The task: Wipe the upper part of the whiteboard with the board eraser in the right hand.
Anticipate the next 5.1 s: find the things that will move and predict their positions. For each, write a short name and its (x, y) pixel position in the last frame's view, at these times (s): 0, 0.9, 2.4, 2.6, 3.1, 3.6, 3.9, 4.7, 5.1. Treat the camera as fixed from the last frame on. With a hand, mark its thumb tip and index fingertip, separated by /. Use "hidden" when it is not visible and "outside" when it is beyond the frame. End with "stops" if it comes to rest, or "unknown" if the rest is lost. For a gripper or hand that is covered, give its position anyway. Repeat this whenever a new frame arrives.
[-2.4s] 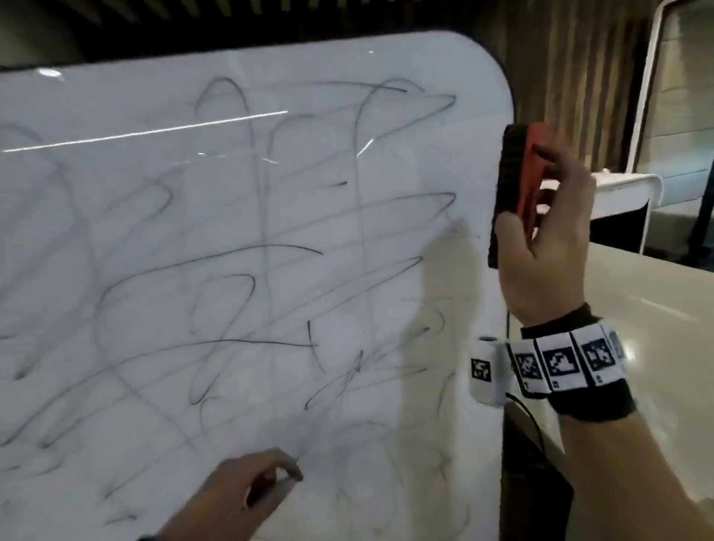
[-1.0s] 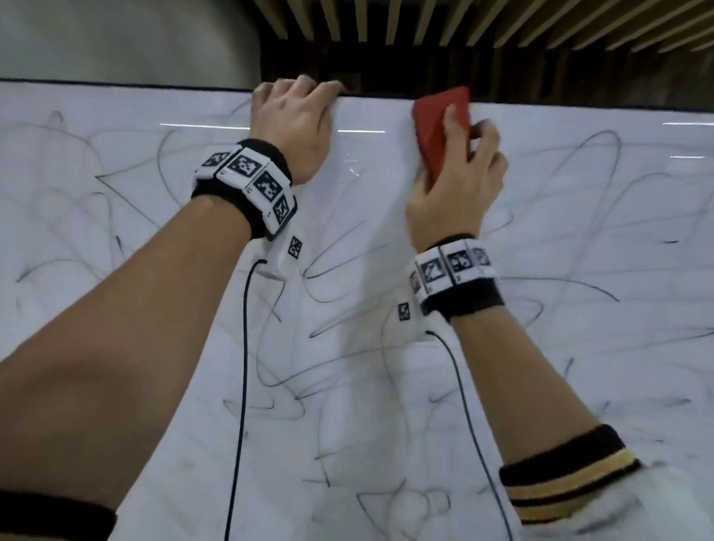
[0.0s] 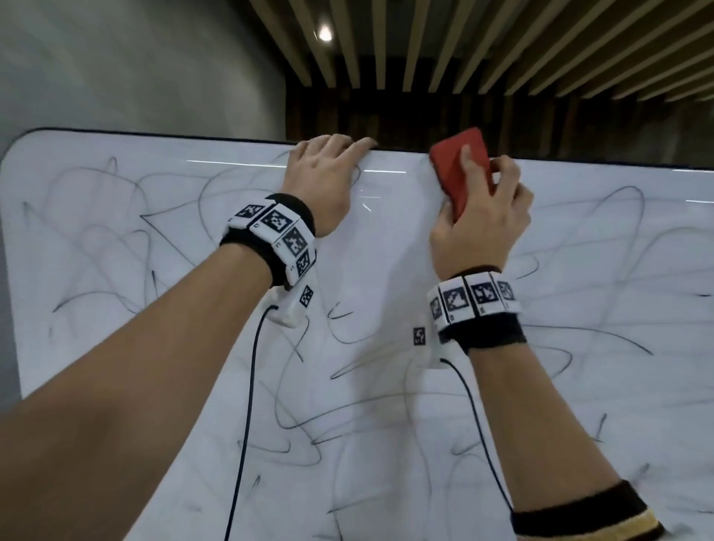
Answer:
red board eraser: (465, 175) (387, 320) (479, 266) (422, 357) (449, 359) (495, 318) (663, 207) (565, 305) outside
left hand: (347, 166)/(366, 136) (349, 172)/(365, 142) (431, 179)/(401, 149) (431, 176)/(399, 147) (445, 176)/(404, 150) (510, 184)/(487, 153) (510, 184)/(485, 154) (517, 183)/(484, 153) (558, 182)/(528, 157)
right hand: (448, 204)/(468, 155) (400, 337)/(371, 309) (470, 298)/(474, 251) (440, 378)/(413, 344) (460, 374)/(438, 345) (492, 335)/(494, 297) (641, 231)/(674, 183) (564, 325)/(567, 282) (707, 240)/outside

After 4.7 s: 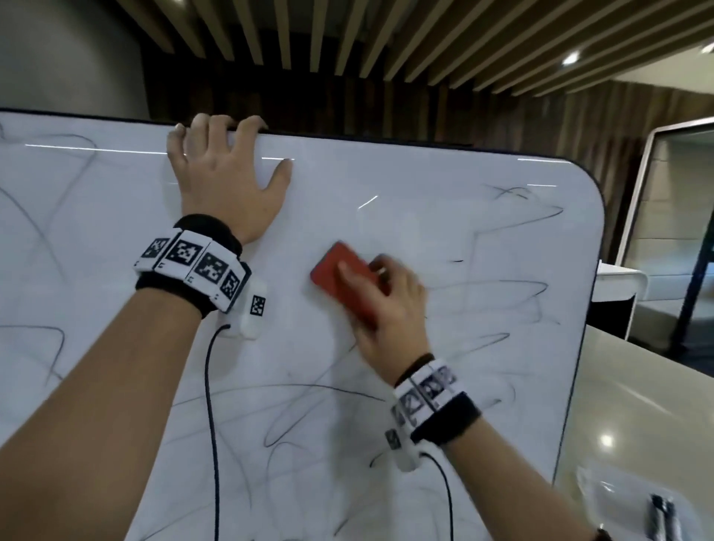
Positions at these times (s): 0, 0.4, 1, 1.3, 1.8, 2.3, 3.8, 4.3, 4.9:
red board eraser: (351, 283) (489, 192) (498, 213) (423, 285) (408, 293) (440, 275) (538, 296) (557, 276) (504, 303)
left hand: (283, 159)/(252, 127) (318, 158)/(295, 131) (404, 171)/(366, 141) (387, 179)/(362, 138) (384, 180)/(361, 139) (383, 183)/(360, 140) (404, 196)/(357, 139) (401, 200)/(357, 139) (402, 202)/(360, 138)
right hand: (355, 303)/(349, 261) (462, 212)/(491, 171) (472, 229)/(500, 194) (422, 303)/(420, 269) (407, 312)/(404, 280) (432, 295)/(437, 263) (510, 307)/(537, 282) (528, 285)/(557, 263) (484, 320)/(499, 289)

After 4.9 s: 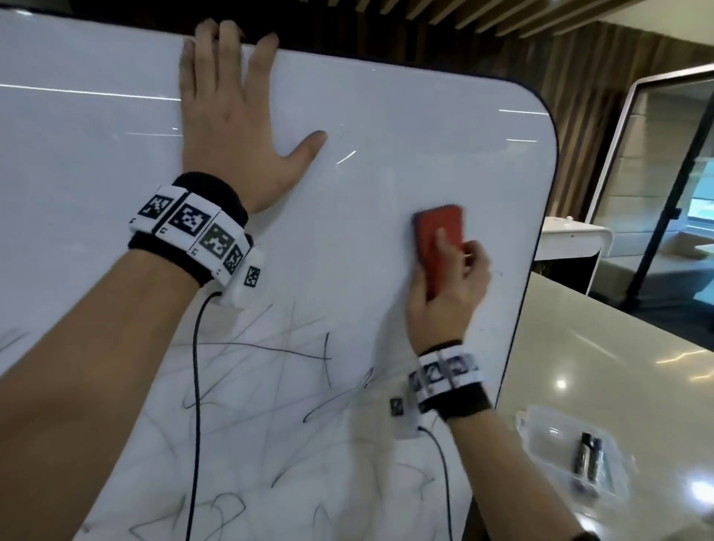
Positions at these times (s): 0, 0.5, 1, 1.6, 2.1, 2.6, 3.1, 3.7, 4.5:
red board eraser: (441, 251) (503, 249) (477, 264) (520, 278) (476, 304) (457, 311) (317, 371) (254, 363) (250, 268)
left hand: (317, 128)/(262, 41) (221, 232)/(186, 152) (254, 283)/(203, 206) (261, 271)/(202, 207) (263, 272)/(201, 208) (277, 273)/(201, 208) (246, 280)/(206, 217) (97, 322)/(97, 262) outside
right hand: (420, 269)/(437, 235) (472, 256)/(500, 237) (451, 276)/(475, 251) (491, 285)/(520, 265) (458, 321)/(473, 296) (442, 327)/(455, 304) (320, 392)/(315, 370) (263, 380)/(245, 367) (239, 289)/(236, 261)

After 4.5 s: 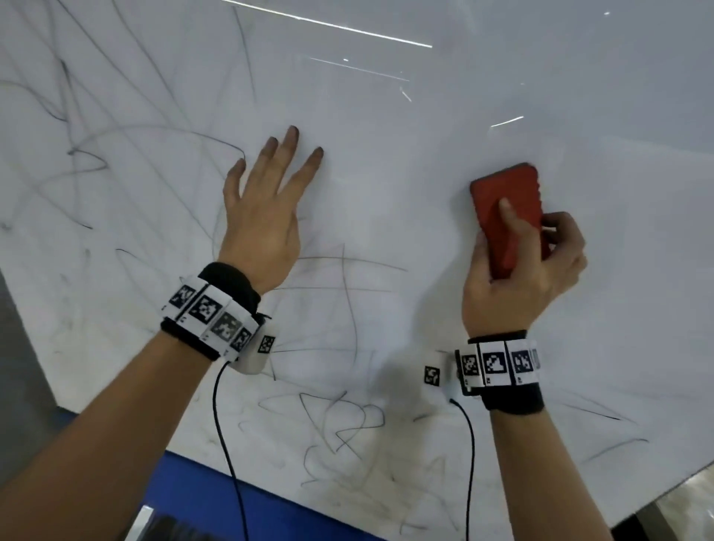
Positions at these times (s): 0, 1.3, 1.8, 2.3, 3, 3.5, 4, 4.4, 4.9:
red board eraser: (510, 220) (343, 299) (375, 208) (370, 237) (432, 317) (380, 363) (355, 396) (534, 351) (550, 370)
left hand: (278, 212)/(310, 150) (266, 241)/(312, 169) (267, 242)/(312, 172) (263, 264)/(289, 204) (325, 294)/(328, 231) (318, 304)/(361, 250) (328, 305)/(360, 252) (342, 311)/(360, 254) (423, 346)/(457, 286)
right hand: (484, 237)/(500, 209) (350, 322)/(334, 301) (375, 234)/(366, 203) (370, 259)/(359, 233) (420, 330)/(422, 316) (382, 383)/(375, 367) (358, 414)/(346, 401) (495, 351)/(523, 344) (525, 375)/(548, 364)

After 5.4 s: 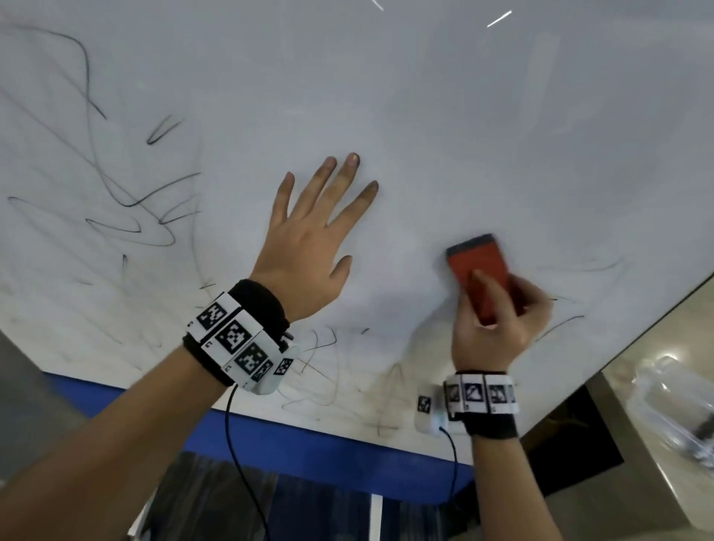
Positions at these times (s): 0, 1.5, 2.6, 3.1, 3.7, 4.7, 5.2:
red board eraser: (484, 279) (518, 309) (530, 320) (484, 406) (488, 430) (468, 443) (444, 326)
left hand: (345, 257)/(368, 185) (445, 270)/(438, 195) (439, 258)/(432, 197) (427, 257)/(429, 199) (422, 257)/(427, 200) (434, 256)/(423, 203) (405, 259)/(427, 212)
right hand: (468, 290)/(480, 275) (493, 316)/(511, 303) (507, 318)/(539, 320) (473, 399)/(489, 410) (483, 419)/(493, 430) (470, 434)/(468, 440) (439, 343)/(446, 333)

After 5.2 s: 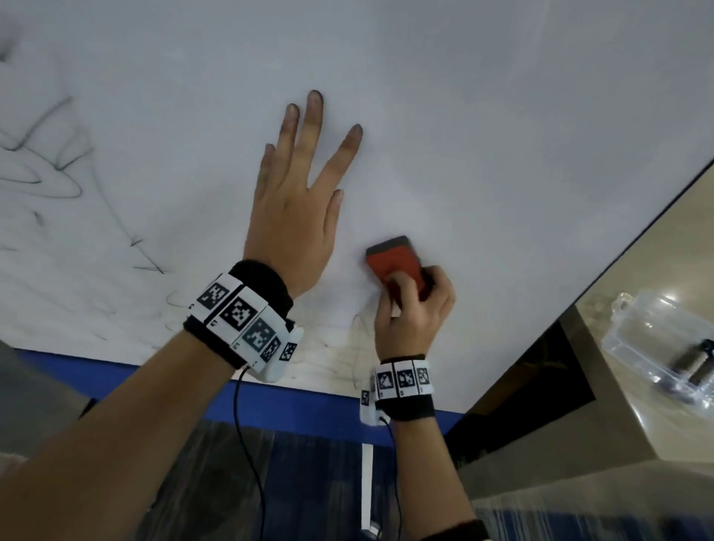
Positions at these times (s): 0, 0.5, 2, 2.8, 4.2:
red board eraser: (398, 270) (321, 305) (211, 261) (231, 334) (258, 327)
left hand: (333, 189)/(349, 127) (223, 202)/(212, 137) (141, 251)/(163, 177) (114, 261)/(168, 187) (159, 265)/(166, 187)
right hand: (395, 288)/(399, 277) (318, 318)/(320, 310) (216, 261)/(206, 268) (247, 339)/(232, 331) (273, 329)/(262, 329)

